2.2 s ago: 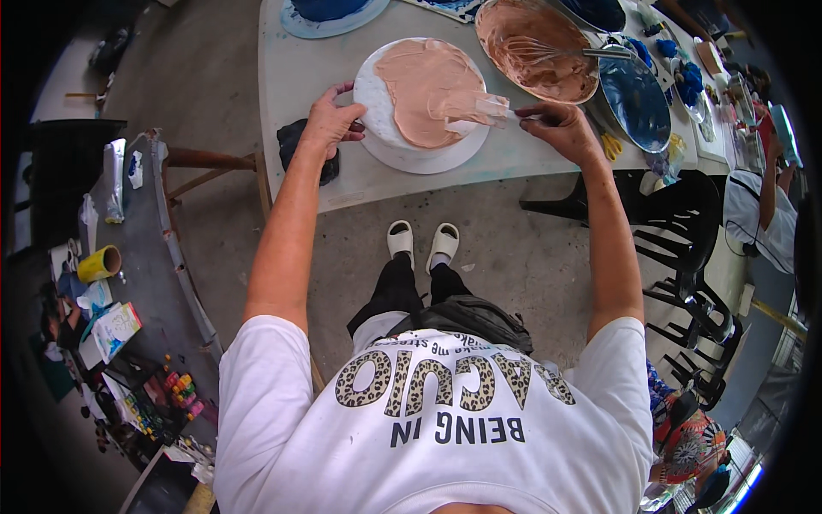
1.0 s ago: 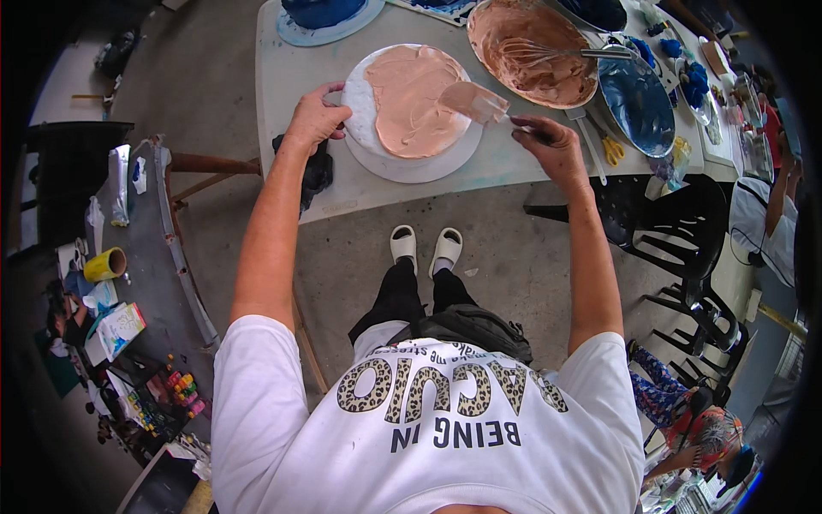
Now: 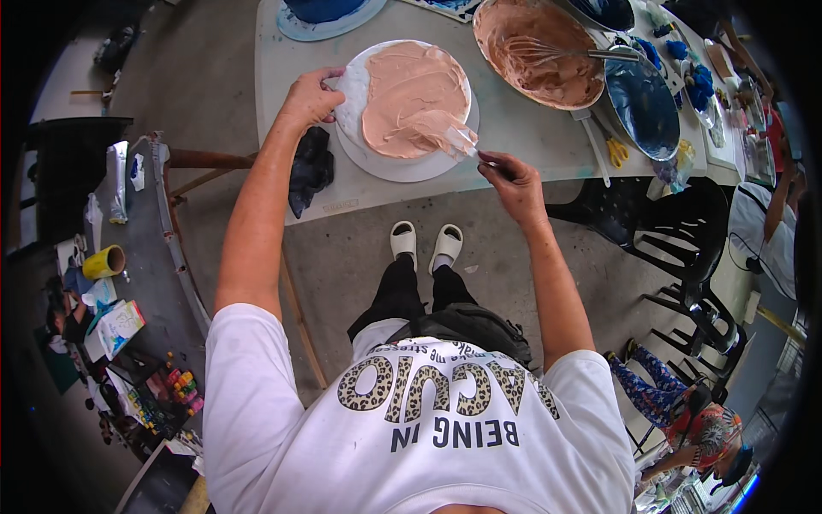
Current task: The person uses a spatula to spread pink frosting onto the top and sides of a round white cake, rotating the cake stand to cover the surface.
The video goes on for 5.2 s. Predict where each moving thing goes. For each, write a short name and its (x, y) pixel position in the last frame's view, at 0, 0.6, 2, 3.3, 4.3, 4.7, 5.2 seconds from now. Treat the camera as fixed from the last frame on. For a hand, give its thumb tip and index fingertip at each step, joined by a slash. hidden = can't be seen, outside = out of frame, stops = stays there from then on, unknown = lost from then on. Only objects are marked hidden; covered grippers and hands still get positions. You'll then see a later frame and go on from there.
round cake with pink frosting on white board: (403, 105) (404, 104) (400, 107) (394, 115) (391, 115) (400, 108) (417, 88)
spatula with dark handle: (470, 148) (518, 147) (486, 99) (469, 130) (449, 140) (462, 126) (472, 130)
left hand: (342, 97)/(345, 71) (341, 94)/(346, 70) (341, 91)/(348, 67) (338, 79)/(363, 56) (337, 179)/(338, 181) (360, 165)/(356, 169) (377, 147)/(366, 143)
right hand: (482, 168)/(483, 155) (528, 174)/(529, 159) (504, 120)/(503, 107) (489, 149)/(487, 136) (472, 161)/(469, 144) (478, 152)/(478, 135) (485, 155)/(483, 138)

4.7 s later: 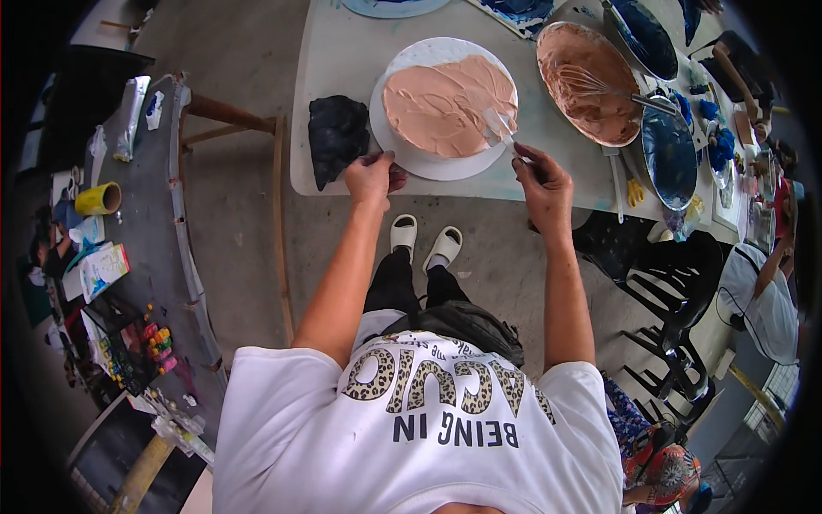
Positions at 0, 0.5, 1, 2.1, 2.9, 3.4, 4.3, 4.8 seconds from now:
round cake with pink frosting on white board: (447, 104) (467, 89) (442, 139) (433, 158) (434, 155) (435, 165) (435, 160) (441, 155)
spatula with dark handle: (506, 136) (515, 142) (495, 186) (509, 131) (521, 153) (500, 152) (457, 132) (472, 160)
left hand: (393, 151)/(386, 154) (414, 136)/(402, 130) (387, 191)/(373, 175) (387, 210)/(378, 193) (387, 210)/(377, 187) (383, 212)/(377, 188) (385, 205)/(379, 183) (381, 200)/(378, 178)
right hand: (516, 164)/(519, 148) (523, 169)/(524, 153) (515, 203)/(512, 187) (527, 157)/(524, 142) (542, 175)/(536, 160) (522, 169)/(515, 155) (474, 153)/(470, 136) (491, 187)/(493, 170)

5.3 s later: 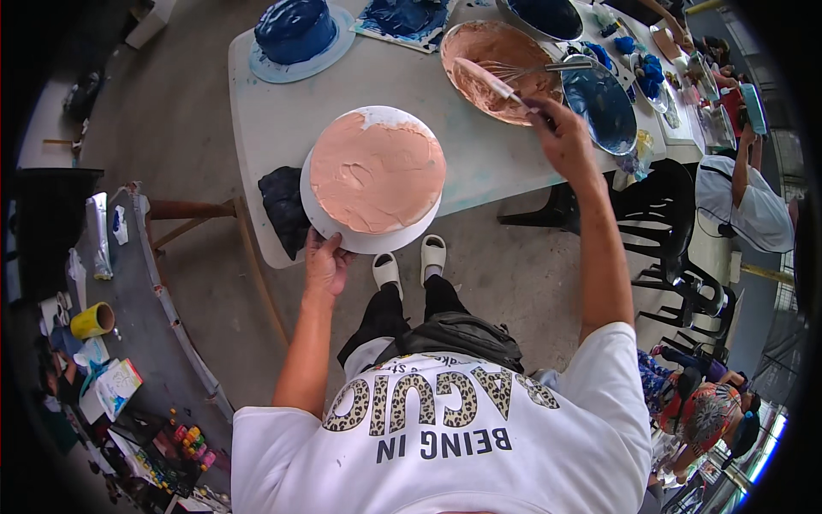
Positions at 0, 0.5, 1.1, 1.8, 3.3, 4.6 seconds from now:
round cake with pink frosting on white board: (375, 173) (373, 177) (374, 178) (388, 171) (380, 198) (386, 209)
spatula with dark handle: (509, 94) (527, 95) (505, 96) (460, 115) (468, 157) (442, 145)
right hand: (534, 118)/(529, 104) (542, 96)/(533, 90) (522, 97)/(514, 95) (494, 132)/(482, 118) (486, 160)/(481, 153) (463, 149)/(459, 140)

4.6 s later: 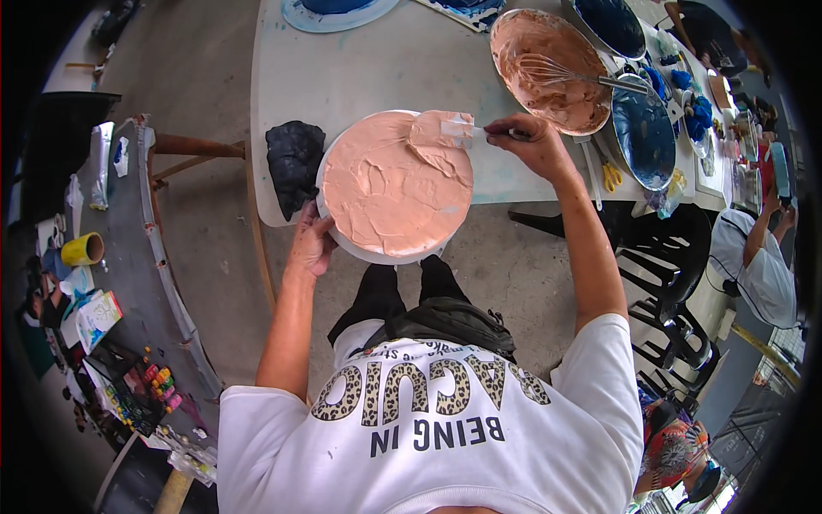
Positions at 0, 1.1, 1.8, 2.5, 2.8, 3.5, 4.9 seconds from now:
round cake with pink frosting on white board: (397, 184) (398, 180) (414, 161) (412, 158) stops
spatula with dark handle: (471, 131) (487, 138) (473, 119) (489, 129) (475, 156) (444, 181) (469, 130)
left hand: (336, 215)/(331, 194) (335, 212)/(329, 190) (361, 212)/(352, 189) (359, 209)/(351, 187) (354, 204)/(349, 183) stops
right hand: (493, 141)/(490, 130) (510, 149)/(506, 139) (501, 153)/(492, 134) (515, 161)/(504, 142) (501, 178)/(492, 161) (480, 190)/(468, 173) (487, 155)/(479, 135)

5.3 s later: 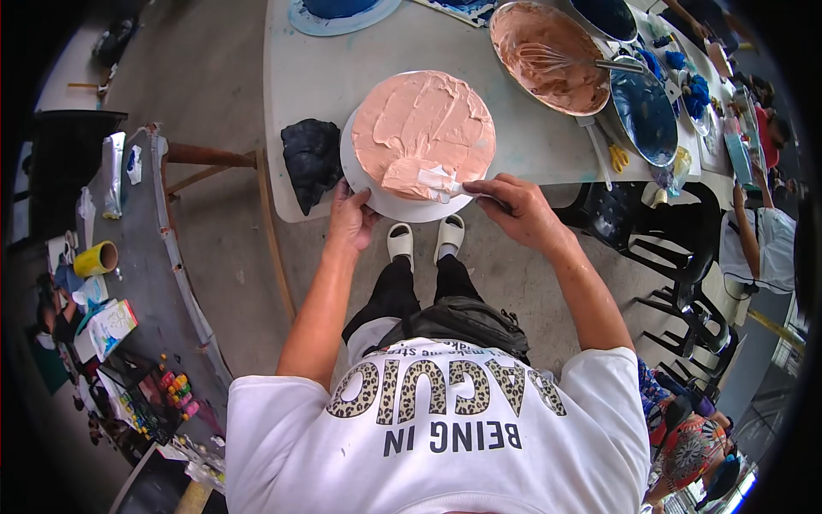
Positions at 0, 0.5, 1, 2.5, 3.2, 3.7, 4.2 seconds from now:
round cake with pink frosting on white board: (421, 140) (414, 142) (411, 141) (442, 145) (443, 145) (440, 141) (437, 140)
spatula with dark handle: (451, 186) (483, 97) (475, 185) (462, 113) (461, 124) (441, 114) (441, 133)
left hand: (369, 190)/(358, 170) (359, 185)/(350, 166) (356, 185)/(349, 166) (408, 212)/(393, 186) (406, 209)/(392, 182) (401, 205)/(389, 179) (397, 203)/(386, 176)
right hand: (487, 199)/(473, 182) (503, 118)/(496, 103) (507, 188)/(496, 174) (476, 140)/(472, 120) (476, 153)/(473, 133) (461, 146)/(454, 127) (463, 165)/(457, 144)

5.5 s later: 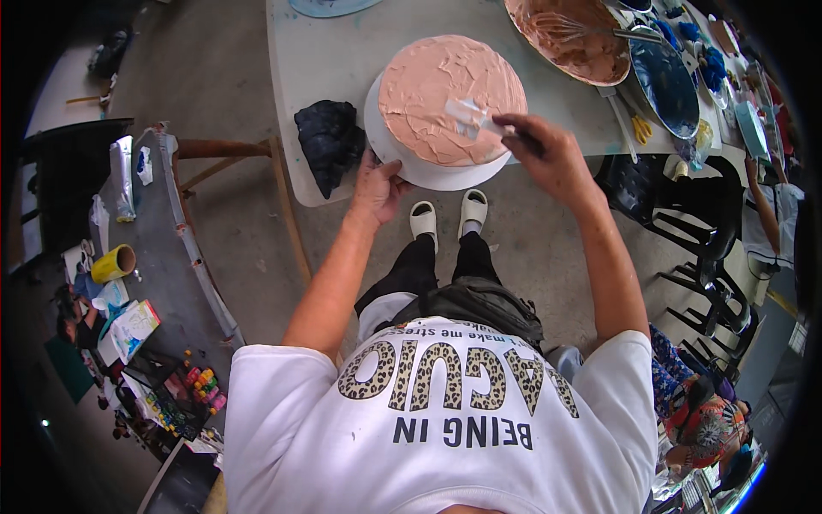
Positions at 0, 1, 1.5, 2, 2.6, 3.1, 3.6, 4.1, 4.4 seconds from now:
round cake with pink frosting on white board: (450, 107) (449, 119) (447, 115) (445, 110) (446, 108) (436, 92) (433, 81) (442, 75) (442, 77)
spatula with dark handle: (483, 122) (461, 125) (482, 104) (483, 122) (486, 156) (539, 139) (495, 135) (489, 142) (500, 126)
left hand: (401, 162)/(392, 138) (382, 138)/(380, 118) (384, 133)/(379, 114) (382, 130)/(374, 109) (378, 123)/(375, 105) (375, 120)/(368, 103) (382, 133)/(369, 115) (404, 136)/(388, 117) (405, 138)/(390, 120)
right hand: (510, 146)/(501, 124) (497, 131)/(479, 117) (513, 121)/(502, 106) (513, 141)/(502, 124) (518, 169)/(506, 154) (560, 160)/(557, 141) (513, 165)/(514, 145) (509, 172)/(510, 151) (515, 157)/(518, 137)

